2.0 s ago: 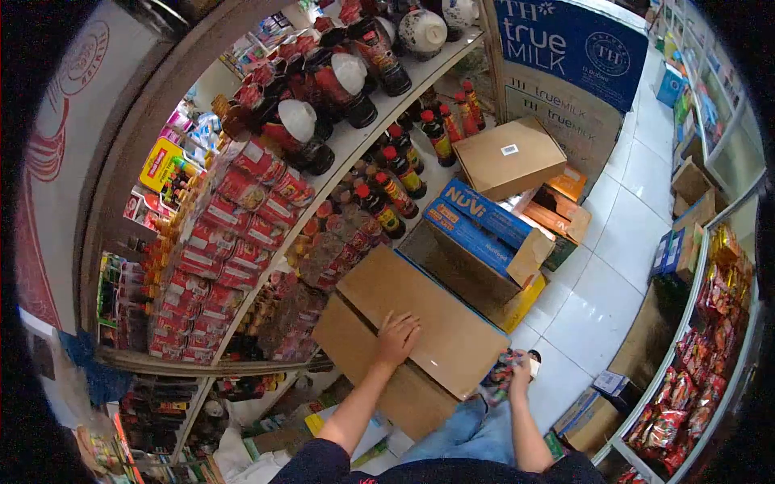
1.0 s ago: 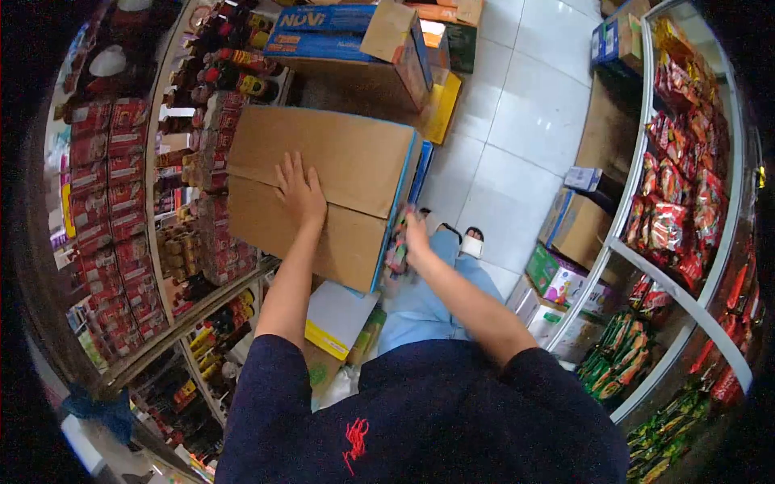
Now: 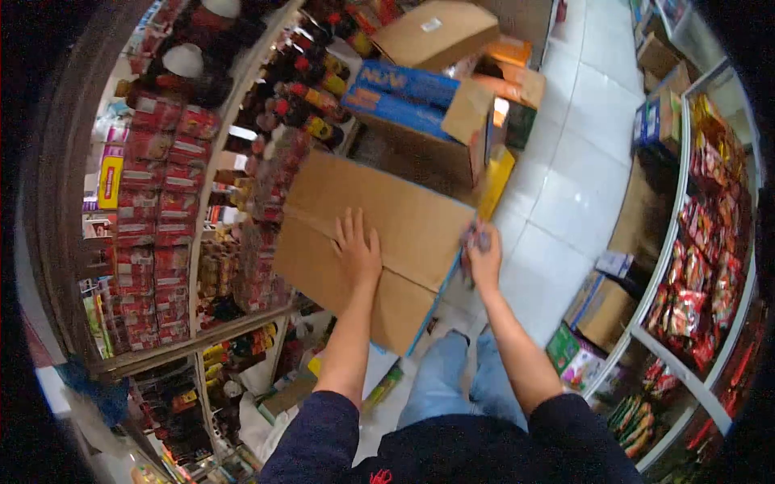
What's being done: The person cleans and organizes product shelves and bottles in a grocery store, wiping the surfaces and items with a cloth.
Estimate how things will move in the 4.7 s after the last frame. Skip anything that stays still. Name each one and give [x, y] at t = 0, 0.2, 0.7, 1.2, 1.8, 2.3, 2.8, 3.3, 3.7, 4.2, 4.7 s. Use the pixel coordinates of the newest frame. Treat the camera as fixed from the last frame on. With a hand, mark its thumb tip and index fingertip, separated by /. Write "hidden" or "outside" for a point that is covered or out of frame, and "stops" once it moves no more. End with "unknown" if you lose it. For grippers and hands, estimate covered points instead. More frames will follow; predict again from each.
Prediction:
multicolored patterned cloth: [472, 250] [451, 298] [462, 258] [467, 224] [424, 340] [474, 223] [474, 210] [438, 303] [452, 283] [442, 299] [442, 300]
right hand: [469, 242]/[477, 232] [458, 285]/[462, 270] [464, 258]/[468, 239] [472, 220]/[480, 201] [422, 340]/[430, 323] [479, 205]/[487, 197] [478, 200]/[482, 192] [449, 280]/[452, 273] [458, 265]/[459, 263] [457, 279]/[451, 281] [455, 268]/[446, 268]

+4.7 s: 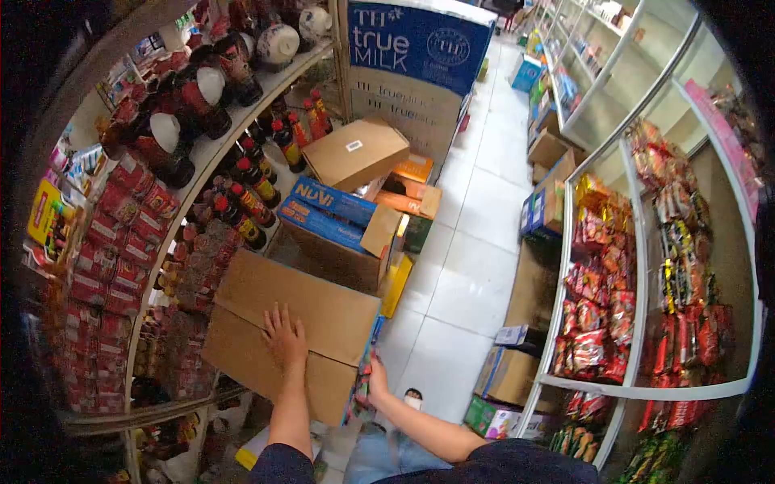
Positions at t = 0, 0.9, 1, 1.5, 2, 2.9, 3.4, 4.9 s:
multicolored patterned cloth: [363, 382] [513, 288] [509, 260] [512, 186] [509, 54] [479, 77] [482, 70] [476, 30]
left hand: [295, 321]/[283, 305] [295, 322]/[283, 306] [297, 318]/[284, 301] [287, 289]/[269, 286] [458, 45]/[451, 36] [479, 19]/[473, 16] [479, 16]/[474, 16] [475, 30]/[457, 23]
right hand: [371, 355]/[362, 356] [522, 262]/[515, 264] [518, 236]/[511, 238] [514, 165]/[508, 168] [512, 48]/[510, 43] [478, 66]/[479, 66] [483, 59]/[484, 60] [477, 0]/outside

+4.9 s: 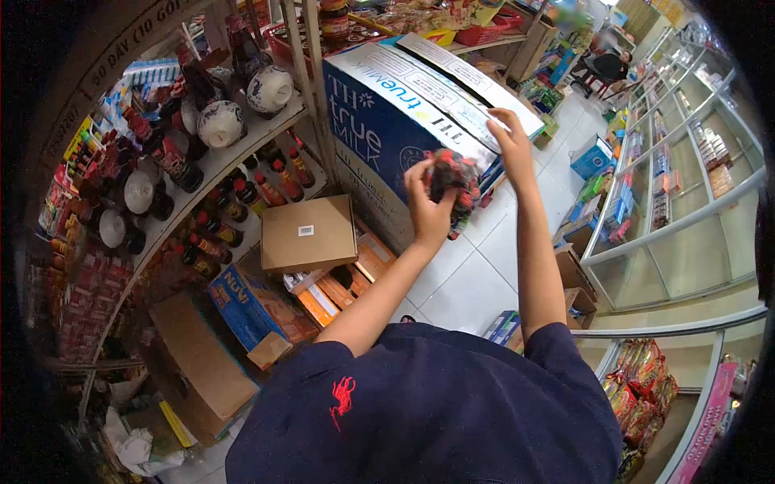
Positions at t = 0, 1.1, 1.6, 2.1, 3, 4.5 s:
multicolored patterned cloth: [453, 184] [421, 210] [376, 129] [348, 78] [408, 274] [491, 109]
left hand: [452, 183]/[426, 163] [419, 196]/[396, 187] [379, 128]/[356, 118] [345, 82]/[322, 72] [405, 268]/[401, 242] unknown
right hand: [490, 121]/[491, 111] [462, 125]/[465, 125] [461, 133]/[467, 127] [453, 138]/[461, 122] [448, 194]/[466, 170] [723, 225]/[713, 203]

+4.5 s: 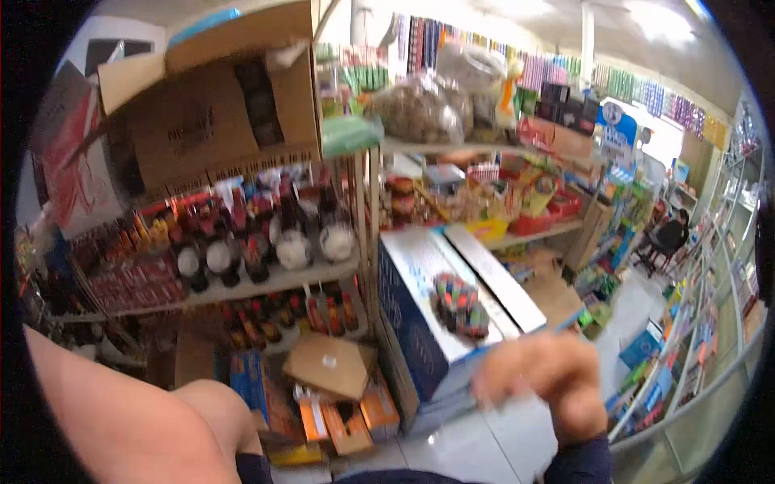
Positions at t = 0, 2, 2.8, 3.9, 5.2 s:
multicolored patterned cloth: [459, 305] [459, 305] [460, 301] [536, 348] [520, 356]

